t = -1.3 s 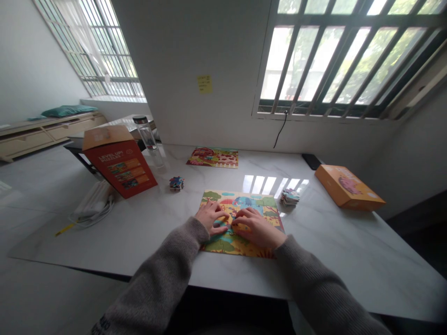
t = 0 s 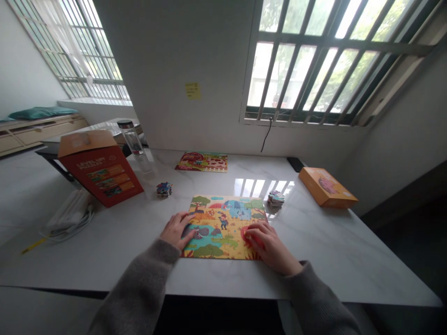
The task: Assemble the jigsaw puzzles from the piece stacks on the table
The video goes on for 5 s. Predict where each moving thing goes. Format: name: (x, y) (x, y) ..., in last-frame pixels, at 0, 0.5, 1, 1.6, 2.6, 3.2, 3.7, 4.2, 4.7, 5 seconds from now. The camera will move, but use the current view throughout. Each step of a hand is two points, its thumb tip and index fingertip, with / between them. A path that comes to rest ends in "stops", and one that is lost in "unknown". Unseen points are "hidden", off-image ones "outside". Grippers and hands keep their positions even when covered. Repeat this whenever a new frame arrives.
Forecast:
stack of teal puzzle pieces: (276, 199) (276, 199) (275, 199) (274, 200) (275, 201) (277, 199) (277, 196) (221, 193) (172, 203) (171, 204)
left hand: (194, 229)/(195, 216) (191, 231)/(193, 220) (192, 230)/(194, 220) (191, 231)/(193, 220) (242, 213)/(245, 205) (282, 202)/(272, 188) (283, 199)/(274, 183) (223, 191)/(218, 185) (174, 199)/(170, 196) (167, 198)/(168, 195)
right hand: (251, 237)/(245, 237) (271, 210)/(266, 187) (277, 209)/(264, 185) (277, 209)/(266, 193) (278, 211)/(267, 195) (280, 210)/(273, 186) (280, 205)/(276, 179) (258, 204)/(259, 182) (255, 206)/(253, 189) (257, 207)/(255, 190)

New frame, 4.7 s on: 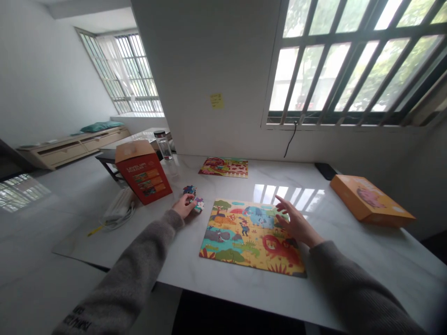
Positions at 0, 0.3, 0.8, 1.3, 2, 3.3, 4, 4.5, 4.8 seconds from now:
safari animal jigsaw puzzle: (248, 233) (248, 233) (248, 233) (248, 233) (248, 233) (284, 202) (277, 185) (272, 177) (270, 172)
left hand: (198, 202)/(195, 198) (192, 200)/(193, 197) (202, 212)/(205, 203) (200, 212)/(204, 199) (211, 258)/(216, 231) (264, 217)/(258, 204) (262, 197)/(256, 189) (258, 187)/(254, 180) (256, 182)/(252, 176)
right hand: (278, 214)/(276, 196) (280, 215)/(278, 197) (282, 215)/(280, 197) (284, 215)/(281, 197) (273, 250)/(265, 230) (307, 223)/(295, 217) (296, 202)/(286, 198) (289, 190)/(281, 187) (286, 184)/(278, 183)

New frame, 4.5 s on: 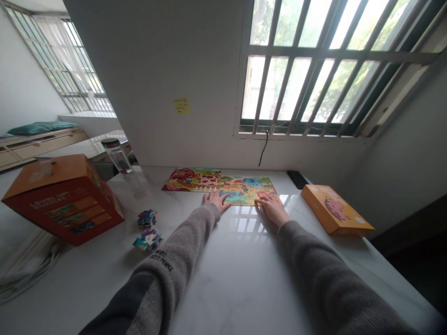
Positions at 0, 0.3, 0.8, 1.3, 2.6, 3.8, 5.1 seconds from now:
safari animal jigsaw puzzle: (247, 191) (245, 185) stops
stack of teal puzzle pieces: (148, 241) (148, 241) (148, 241) (148, 241) (148, 241) (150, 242) (209, 254)
left hand: (231, 203)/(228, 194) (230, 197)/(226, 190) (227, 191)/(224, 188) (227, 191)/(225, 188) (222, 224)/(219, 211) (157, 247)/(152, 226) (212, 256)/(212, 235)
right hand: (263, 204)/(256, 201) (261, 198)/(253, 196) (258, 192)/(252, 190) (257, 192)/(251, 190) (242, 222)/(245, 208) (243, 242)/(243, 225) (221, 255)/(218, 242)

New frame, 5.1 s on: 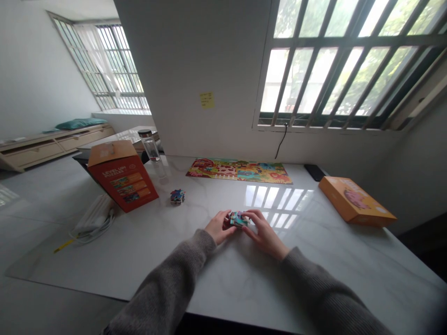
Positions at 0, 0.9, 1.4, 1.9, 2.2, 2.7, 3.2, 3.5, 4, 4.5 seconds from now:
purple, white and teal puzzle piece: hidden (244, 218) (250, 213) (234, 257) stops
blue and white patterned puzzle piece: hidden hidden (237, 217) (237, 217) (237, 217) (238, 219) (238, 217) (237, 223) (223, 251) (221, 255)
left hand: (235, 228)/(233, 213) (238, 227)/(237, 212) (238, 227)/(237, 214) (236, 226)/(232, 206) (228, 227)/(227, 226) (234, 270)/(235, 249) (229, 228)/(229, 224) (235, 237)/(233, 214) (223, 259)/(221, 241) (219, 265)/(221, 245)
right hand: (244, 226)/(241, 216) (244, 224)/(244, 210) (254, 220)/(256, 207) (240, 267)/(235, 263) (255, 234)/(248, 233) (243, 228)/(243, 215) (245, 225)/(244, 213) (242, 233)/(245, 217) (246, 245)/(240, 240) (241, 269)/(235, 260)

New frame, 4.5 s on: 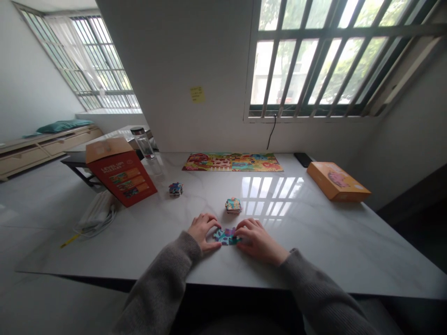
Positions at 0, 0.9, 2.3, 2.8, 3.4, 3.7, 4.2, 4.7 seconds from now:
purple, white and teal puzzle piece: (234, 236) (244, 232) stops
yellow and green puzzle piece: (233, 203) (232, 203) (225, 220) (221, 224) (226, 218) (225, 219) (219, 226) (222, 220)
left hand: (219, 245)/(220, 228) (216, 235)/(216, 222) (220, 217)/(217, 223) (217, 217)/(215, 223) (219, 223)/(220, 211) (219, 222)/(221, 211) (218, 219)/(219, 218) (222, 225)/(221, 213)
right hand: (238, 245)/(233, 238) (239, 206)/(234, 203) (221, 232)/(221, 212) (224, 232)/(220, 216) (226, 227)/(231, 217) (224, 232)/(231, 221) (226, 235)/(224, 218) (230, 221)/(226, 215)

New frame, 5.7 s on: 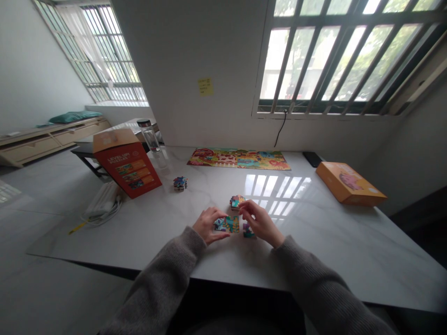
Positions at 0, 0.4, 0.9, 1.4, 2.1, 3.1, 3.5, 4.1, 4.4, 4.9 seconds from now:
purple, white and teal puzzle piece: (248, 230) (250, 230) (258, 219) (258, 220) (252, 223) (215, 215) stops
blue and white patterned puzzle piece: (220, 224) (222, 226) hidden hidden hidden hidden hidden (194, 218) stops
yellow and green puzzle piece: (233, 224) (234, 228) (250, 244) (252, 246) (257, 248) (264, 219) (265, 220) (265, 219) (265, 219) (264, 224)
orange and teal puzzle piece: (237, 200) (237, 200) (237, 200) (237, 200) (237, 200) (237, 200) (239, 201) (240, 204) (245, 217) (247, 232)
left hand: (229, 235)/(228, 218) (230, 239)/(228, 221) (245, 257)/(245, 234) (243, 225)/(251, 222) (242, 237)/(252, 226) (208, 221)/(213, 217) (234, 207)/(237, 198) (233, 211)/(240, 201) (242, 226)/(244, 219) (241, 240)/(245, 231)
right hand: (242, 211)/(239, 209) (250, 239)/(246, 224) (259, 224)/(257, 216) (260, 227)/(258, 228) (266, 258)/(263, 243) (272, 225)/(267, 215) (272, 222)/(268, 212) (273, 220)/(268, 211) (274, 220)/(269, 212) (269, 231)/(262, 220)

